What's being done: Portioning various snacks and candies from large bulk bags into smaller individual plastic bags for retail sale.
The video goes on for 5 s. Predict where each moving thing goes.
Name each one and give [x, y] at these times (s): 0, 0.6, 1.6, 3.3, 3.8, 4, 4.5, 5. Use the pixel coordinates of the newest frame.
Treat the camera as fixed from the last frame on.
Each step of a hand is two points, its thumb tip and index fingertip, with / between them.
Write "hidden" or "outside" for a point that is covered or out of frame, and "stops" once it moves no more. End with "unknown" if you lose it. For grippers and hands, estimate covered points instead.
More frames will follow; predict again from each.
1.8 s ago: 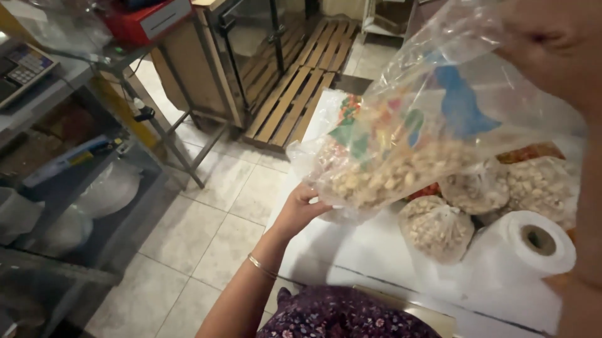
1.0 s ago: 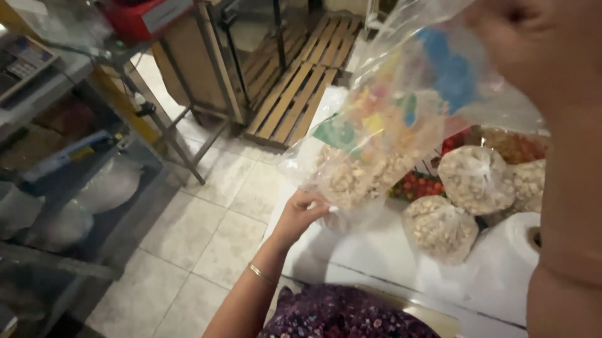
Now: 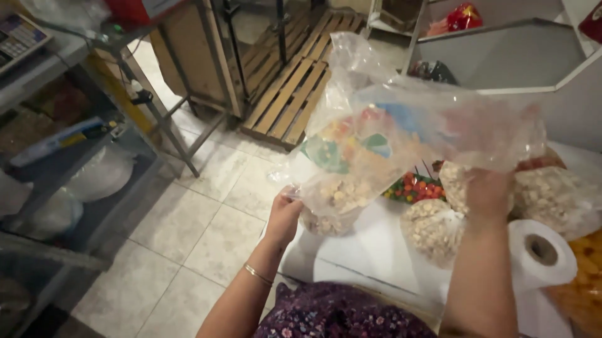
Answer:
large clear bulk bag with blue and yellow print: [395, 136] [364, 104] [354, 94] hidden hidden hidden hidden hidden
small plastic bag of pale nuts: [329, 216] [329, 212] [327, 205] [334, 206] stops
left hand: [305, 205]/[309, 192] [308, 195]/[304, 188] [312, 207]/[310, 196] [320, 212]/[318, 204] [319, 213]/[317, 206] [323, 212]/[321, 206] [329, 207]/[327, 205] [295, 196]/[296, 197]
right hand: [486, 177]/[488, 179] [397, 142]/[397, 150] [354, 176]/[348, 181] unknown

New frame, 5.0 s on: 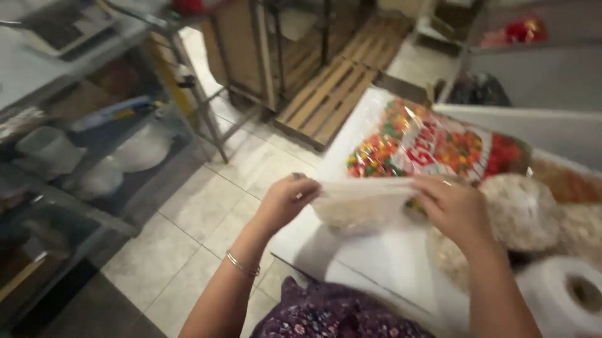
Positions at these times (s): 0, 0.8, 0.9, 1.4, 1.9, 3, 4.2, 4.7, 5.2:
small plastic bag of pale nuts: [359, 207] [336, 219] [344, 220] [365, 229] [363, 228] [352, 219] [364, 245] [352, 248] [350, 246]
left hand: [318, 191]/[319, 192] [373, 200]/[366, 210] [372, 205]/[367, 214] [372, 212]/[366, 207] [362, 211]/[360, 211] [347, 208]/[339, 209] [362, 230]/[367, 225] [357, 229]/[350, 227] [338, 236]/[338, 214]
right hand: [419, 193]/[413, 183] [373, 230]/[371, 228] [384, 219]/[385, 209] [381, 192]/[391, 180] [376, 216]/[371, 210] [365, 237]/[376, 248] [363, 232]/[364, 220] [358, 241]/[368, 232] [344, 262]/[365, 217]

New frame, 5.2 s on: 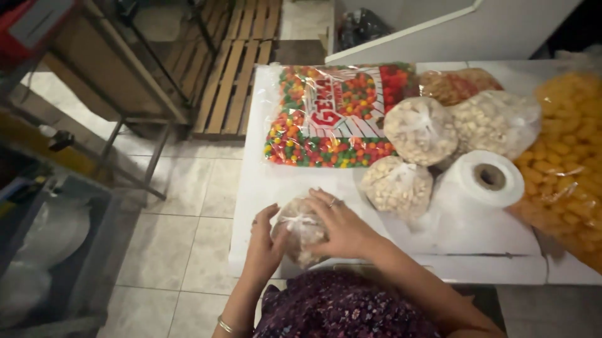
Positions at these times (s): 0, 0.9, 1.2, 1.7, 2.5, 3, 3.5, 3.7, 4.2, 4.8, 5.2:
small plastic bag of pale nuts: [303, 231] [599, 111] [580, 120] [566, 127] stops
large Gema bag of multicolored candies: [334, 113] [334, 113] [334, 113] [334, 113] [332, 110] [326, 114] [315, 88] [309, 111] [308, 165] [305, 181] [301, 190]
left hand: [286, 229]/[277, 208] [327, 222]/[332, 206] [324, 224]/[327, 211] [273, 175]/[258, 162] [288, 146]/[285, 147] [274, 116]/[275, 120] outside/[320, 10] [310, 4]/[298, 23] [314, 62]/[312, 78] [311, 149]/[304, 114] [272, 157]/[269, 170]
right hand: [300, 253]/[302, 198] [589, 125]/outside [567, 137]/outside [362, 197]/[360, 181] [370, 185]/[369, 179] [363, 172]/[367, 152] [359, 180]/[350, 165] [363, 174]/[355, 162] [354, 117]/[344, 71] [324, 123]/[322, 123] [320, 138]/[314, 137]

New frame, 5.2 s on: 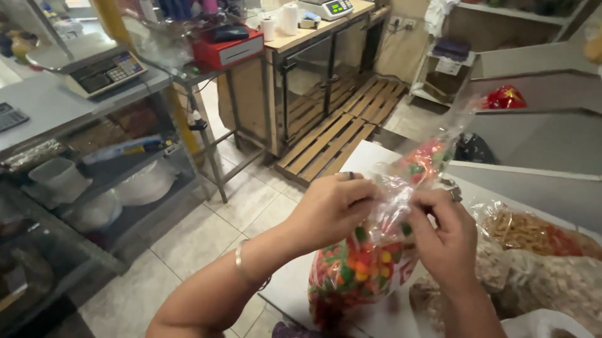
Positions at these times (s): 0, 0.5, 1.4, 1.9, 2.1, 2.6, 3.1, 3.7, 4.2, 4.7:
large Gema bag of multicolored candies: [372, 244] [393, 237] [381, 253] [379, 253] [376, 250] [380, 248] [402, 240] [398, 211] [408, 219] [420, 207]
left hand: [370, 202]/[364, 209] [367, 297]/[376, 301] [333, 236]/[342, 215] [335, 239]/[355, 234] [326, 236]/[334, 239] [314, 251]/[328, 238] [369, 276]/[366, 277] [385, 152]/[371, 153] [428, 212]/[415, 130] [394, 250]/[386, 190]
right hand: [411, 210]/[407, 207] [383, 305]/[378, 255] [419, 248]/[421, 262] [407, 278]/[403, 280] [396, 280]/[421, 281] [405, 257]/[407, 263] [460, 202]/[501, 163] [478, 130]/[472, 128] [512, 155]/[507, 153] [486, 170]/[507, 167]

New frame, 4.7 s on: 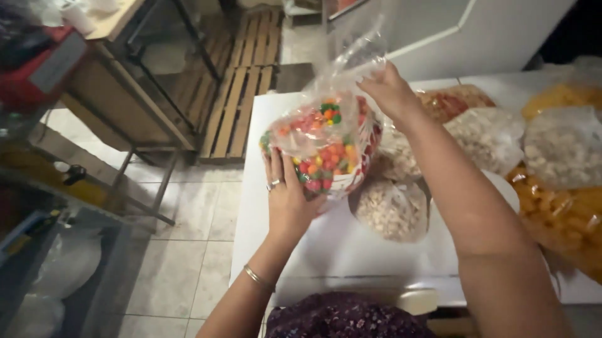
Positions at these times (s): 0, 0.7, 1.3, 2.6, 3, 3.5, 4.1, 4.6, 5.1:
white roll of plastic bags: [499, 195] [468, 204] [477, 213] [486, 223] [470, 254] stops
empty small translucent plastic bag: hidden hidden [432, 213] [321, 271] [310, 278] [279, 284] [271, 291] [271, 268] [262, 255]
left hand: [325, 197]/[284, 151] [322, 188]/[288, 151] [443, 235]/[420, 183] [257, 293]/[262, 292] [272, 281]/[265, 290] [260, 295]/[260, 287] [255, 286]/[246, 296] [254, 254]/[255, 271] [254, 235]/[269, 247]
right hand: [360, 80]/[377, 65] [472, 231]/[486, 203] [440, 222]/[468, 198] [459, 214]/[485, 186] [398, 223]/[394, 208] [281, 278]/[265, 249] [269, 262]/[265, 264] [247, 241]/[255, 217] [262, 257]/[274, 254]

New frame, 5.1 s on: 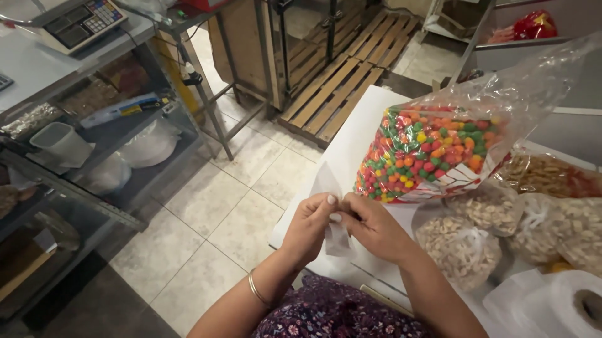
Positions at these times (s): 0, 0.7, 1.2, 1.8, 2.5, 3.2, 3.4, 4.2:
large Gema bag of multicolored candies: [430, 152] [430, 152] [430, 152] [430, 152] [425, 161] [434, 136] [441, 131] [401, 160]
empty small translucent plastic bag: [334, 214] [346, 211] [349, 226] [344, 218] [305, 212] [238, 168] [230, 162] [278, 188]
left hand: [335, 195]/[342, 211] [305, 202]/[298, 201] [332, 241]/[314, 237] [308, 230]/[302, 220] [259, 201]/[258, 198] [215, 163]/[203, 164] [226, 170]/[220, 172] [266, 207]/[262, 203]
right hand: [335, 216]/[344, 219] [392, 197]/[401, 214] [390, 210]/[395, 201] [363, 255]/[370, 253] [526, 120]/[532, 98] [537, 28]/[530, 15] [511, 29]/[506, 29] [370, 111]/[367, 113]

